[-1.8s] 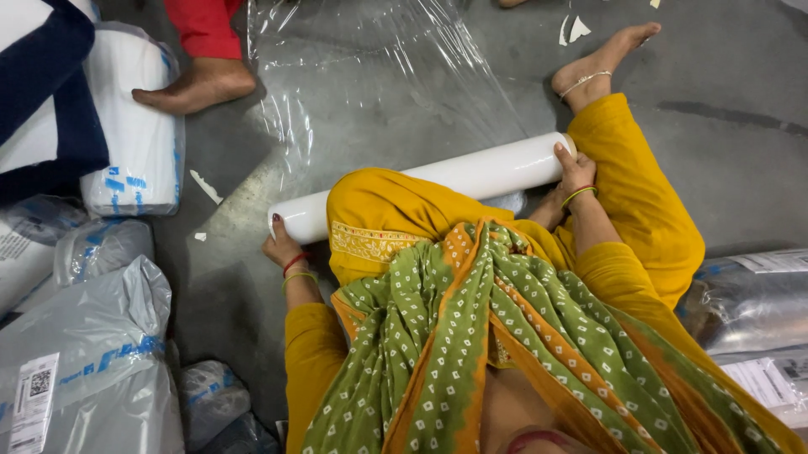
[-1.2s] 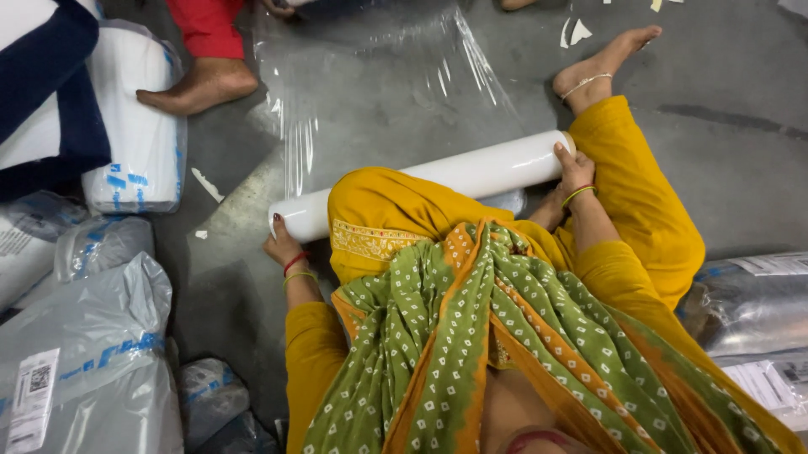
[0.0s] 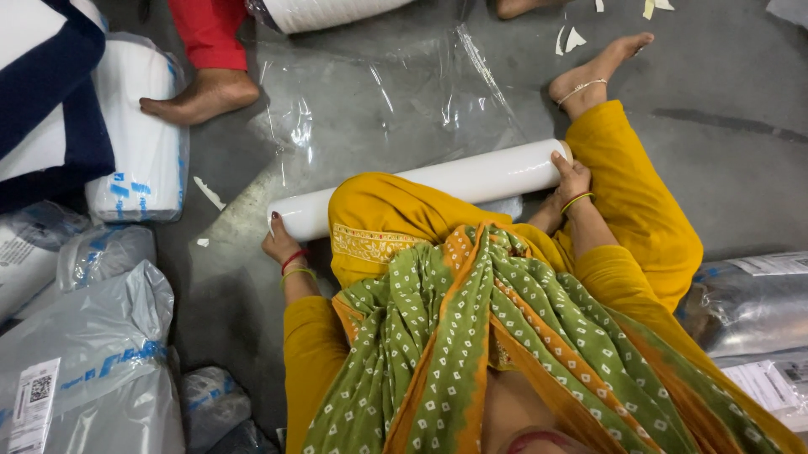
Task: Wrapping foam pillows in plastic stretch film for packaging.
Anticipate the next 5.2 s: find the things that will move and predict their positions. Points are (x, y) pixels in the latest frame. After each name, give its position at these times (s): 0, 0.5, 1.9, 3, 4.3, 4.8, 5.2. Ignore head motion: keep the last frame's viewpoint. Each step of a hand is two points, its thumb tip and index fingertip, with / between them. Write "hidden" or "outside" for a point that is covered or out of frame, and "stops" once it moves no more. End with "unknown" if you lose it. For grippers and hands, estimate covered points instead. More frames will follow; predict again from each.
white roll of stretch film: (419, 188) (418, 189) (414, 173) (414, 169) (416, 138) (416, 157) (418, 182)
left hand: (274, 213)/(285, 215) (273, 211)/(284, 214) (268, 188)/(277, 202) (249, 184)/(265, 185) (231, 186)/(254, 181) (245, 196)/(267, 194) (262, 213)/(279, 234)
right hand: (557, 152)/(553, 154) (557, 152)/(553, 155) (547, 131)/(549, 138) (547, 126)/(546, 134) (580, 101)/(568, 108) (573, 115)/(567, 133) (548, 134)/(557, 149)

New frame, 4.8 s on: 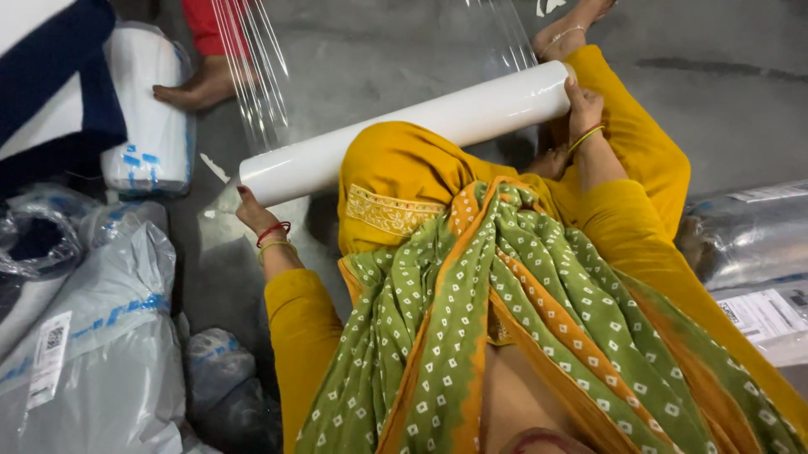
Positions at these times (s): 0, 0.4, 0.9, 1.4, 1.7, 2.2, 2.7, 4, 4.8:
white roll of stretch film: (407, 132) (413, 160) (423, 171) (421, 167) (417, 160) (413, 171) (425, 173) (404, 178) (410, 178)
left hand: (235, 183)/(260, 181) (258, 201)/(277, 221) (271, 197)/(283, 222) (226, 181)/(247, 135) (249, 439)/(426, 409) (333, 449)/(448, 373) (269, 173)/(252, 163) (344, 276)/(357, 276) (262, 230)/(241, 232)
right hand: (570, 77)/(566, 97) (546, 100)/(557, 116) (542, 119)/(554, 129) (535, 115)/(545, 122) (536, 116)/(539, 126) (532, 121)/(539, 125) (540, 125)/(545, 131) (533, 130)/(536, 134) (540, 130)/(542, 134)

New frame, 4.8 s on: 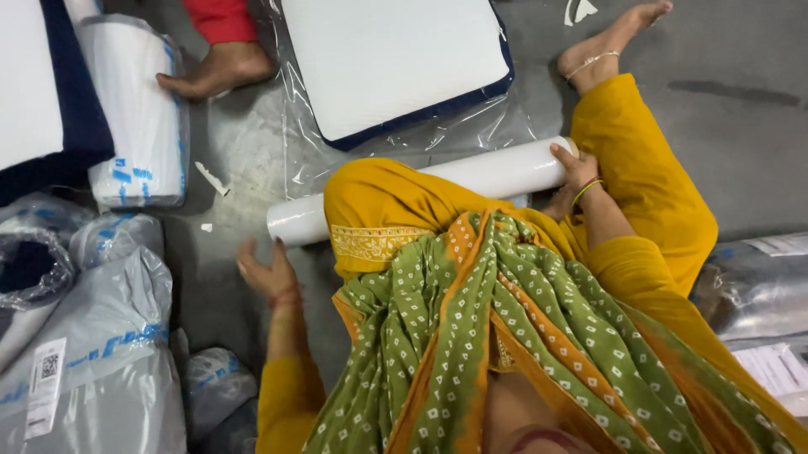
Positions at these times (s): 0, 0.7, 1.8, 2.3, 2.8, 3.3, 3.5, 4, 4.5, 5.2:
white roll of stretch film: (423, 190) (420, 193) (420, 187) (413, 174) (418, 178) (406, 168) (400, 159) (401, 166) (410, 178) (419, 172)
left hand: (277, 240)/(257, 241) (268, 208)/(270, 218) (271, 214)/(274, 221) (248, 216)/(271, 222) (273, 214)/(281, 221) (324, 288)/(311, 288) (325, 289)/(312, 290) (313, 276)/(304, 279) (265, 205)/(254, 219) (275, 198)/(273, 210)
right hand: (555, 146)/(557, 150) (552, 146)/(555, 150) (552, 142)/(555, 144) (559, 135)/(557, 137) (548, 139)/(552, 143) (529, 129)/(539, 131) (521, 124)/(530, 124) (516, 130)/(530, 130) (520, 142)/(532, 143) (533, 128)/(544, 125)

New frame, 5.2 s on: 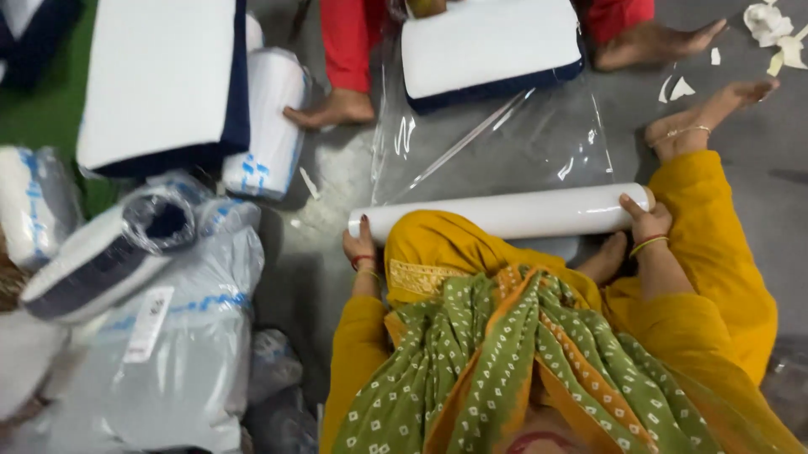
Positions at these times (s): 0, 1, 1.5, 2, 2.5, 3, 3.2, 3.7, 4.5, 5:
white roll of stretch film: (501, 216) (486, 215) (481, 211) (483, 216) stops
left hand: (364, 215)/(358, 225) (358, 219)/(345, 225) (329, 217)/(344, 221) (336, 218)/(349, 231) (345, 219)/(348, 229) stops
right hand: (623, 195)/(634, 193) (612, 200)/(620, 201) (621, 207)/(622, 209) stops

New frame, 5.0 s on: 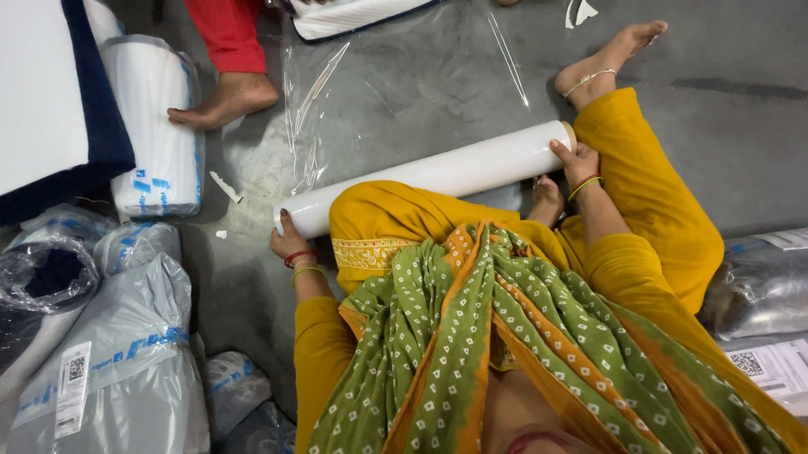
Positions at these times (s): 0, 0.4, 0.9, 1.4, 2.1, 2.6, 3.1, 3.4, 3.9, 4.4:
left hand: (282, 209)/(291, 217) (282, 208)/(291, 216) (282, 209)/(290, 216) (272, 211)/(291, 211) (281, 209)/(296, 224) (286, 208)/(294, 220) (285, 209)/(292, 216) (284, 208)/(291, 216) (275, 211)/(293, 217) (284, 213)/(296, 232)
right hand: (553, 141)/(555, 145) (553, 142)/(556, 145) (554, 143)/(556, 146) (563, 129)/(561, 133) (567, 132)/(563, 137) (557, 137)/(558, 141) (555, 138)/(556, 140) (555, 137)/(555, 140) (568, 129)/(564, 136) (569, 134)/(564, 139)

